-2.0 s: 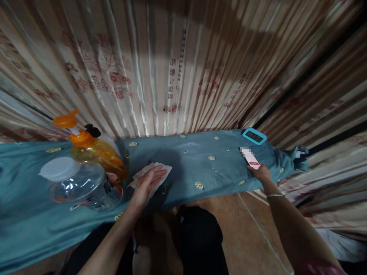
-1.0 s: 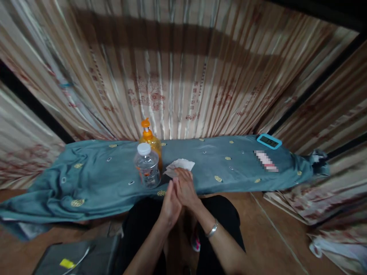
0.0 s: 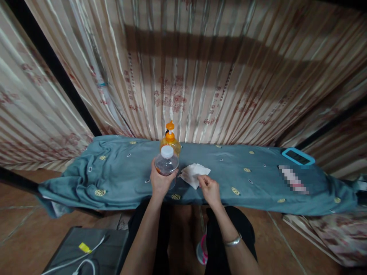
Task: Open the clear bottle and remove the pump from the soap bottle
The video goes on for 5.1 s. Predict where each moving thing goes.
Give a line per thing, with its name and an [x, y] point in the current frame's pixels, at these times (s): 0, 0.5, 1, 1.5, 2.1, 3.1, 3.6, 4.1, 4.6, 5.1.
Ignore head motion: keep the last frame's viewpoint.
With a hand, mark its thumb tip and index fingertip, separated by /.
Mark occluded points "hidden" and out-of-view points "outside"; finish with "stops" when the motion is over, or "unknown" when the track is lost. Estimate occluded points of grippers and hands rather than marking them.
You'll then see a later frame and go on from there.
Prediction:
white bottle cap: [167, 152] [169, 151] [166, 150] [166, 149] [168, 150] [164, 152] [161, 153] stops
white tissue: [195, 173] [188, 176] [191, 177] stops
right hand: [198, 175]/[199, 186] [191, 168]/[190, 171] [152, 150]/[169, 152] [160, 151]/[168, 152] [154, 153]/[171, 151] [161, 158]/[168, 149] [169, 156]/[170, 154] [169, 157]/[166, 154] [169, 157]/[165, 152] [169, 158]/[162, 151]

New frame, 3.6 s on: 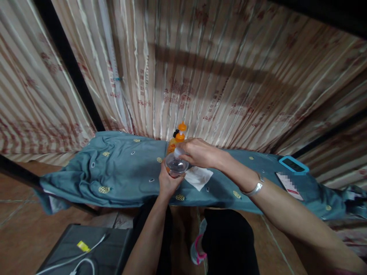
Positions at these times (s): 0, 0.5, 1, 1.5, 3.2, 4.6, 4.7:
white bottle cap: [178, 152] [178, 152] [178, 152] [178, 152] [228, 180] [238, 183] [238, 183]
right hand: [180, 156]/[180, 154] [180, 157]/[176, 154] [180, 157]/[176, 152] [180, 158]/[173, 151] [224, 178]/[225, 179] [205, 157]/[206, 152] [203, 151]/[200, 150]

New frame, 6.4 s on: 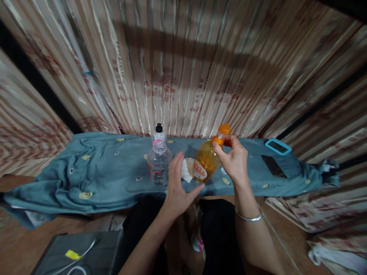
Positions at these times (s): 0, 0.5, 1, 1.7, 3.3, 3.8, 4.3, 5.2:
orange soap bottle: [207, 160] [194, 154] [192, 157] [196, 158] [197, 159] [198, 159] [196, 158] [195, 159]
orange pump with tube: [221, 136] [205, 133] [201, 137] [204, 137] [207, 142] [208, 142] [205, 141] [205, 137]
left hand: [199, 182]/[183, 156] [200, 166]/[186, 150] [200, 167]/[189, 153] stops
right hand: [213, 142]/[218, 140] [196, 141]/[201, 136] [194, 145]/[195, 141] [198, 146]/[200, 137] unknown

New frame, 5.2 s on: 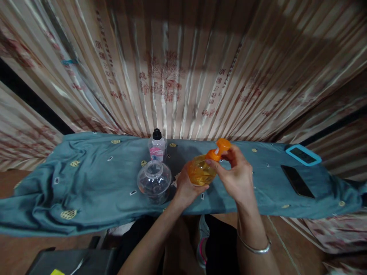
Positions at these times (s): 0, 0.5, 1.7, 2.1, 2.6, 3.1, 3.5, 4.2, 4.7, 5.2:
orange soap bottle: [201, 170] [200, 169] [203, 170] [204, 170] [205, 170] [204, 169] [204, 169] [200, 171] [204, 177] [212, 191]
orange pump with tube: [217, 151] [214, 151] [304, 118] hidden hidden hidden [260, 189] [255, 182] stops
left hand: [207, 186]/[196, 165] [207, 185]/[194, 163] [207, 186]/[200, 165] [206, 185]/[199, 165] [207, 185]/[198, 164] [205, 183]/[194, 162] [205, 183]/[191, 160] [203, 183]/[185, 157] [202, 192]/[184, 166] [165, 198]/[133, 175]
right hand: [208, 159]/[217, 145] [206, 163]/[210, 144] [267, 142]/[323, 105] unknown

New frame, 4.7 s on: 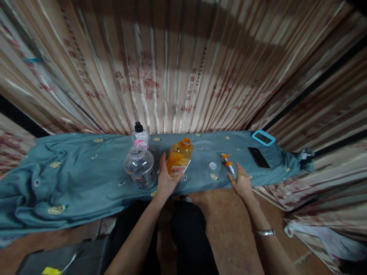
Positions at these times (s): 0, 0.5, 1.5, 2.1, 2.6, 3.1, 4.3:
clear plastic bottle: [140, 167] [138, 167] [183, 207] [217, 192] [212, 179] [211, 179] [212, 184]
left hand: [183, 174]/[166, 155] [151, 181]/[119, 165] [199, 229]/[188, 199] [171, 172]/[152, 141] [186, 164]/[177, 147] [185, 165]/[177, 151] [185, 162]/[177, 150]
right hand: [228, 173]/[233, 164] [202, 221]/[195, 218] [213, 225]/[190, 209] [232, 214]/[219, 200] [228, 199]/[219, 191] [227, 196]/[218, 190] [232, 216]/[221, 202]

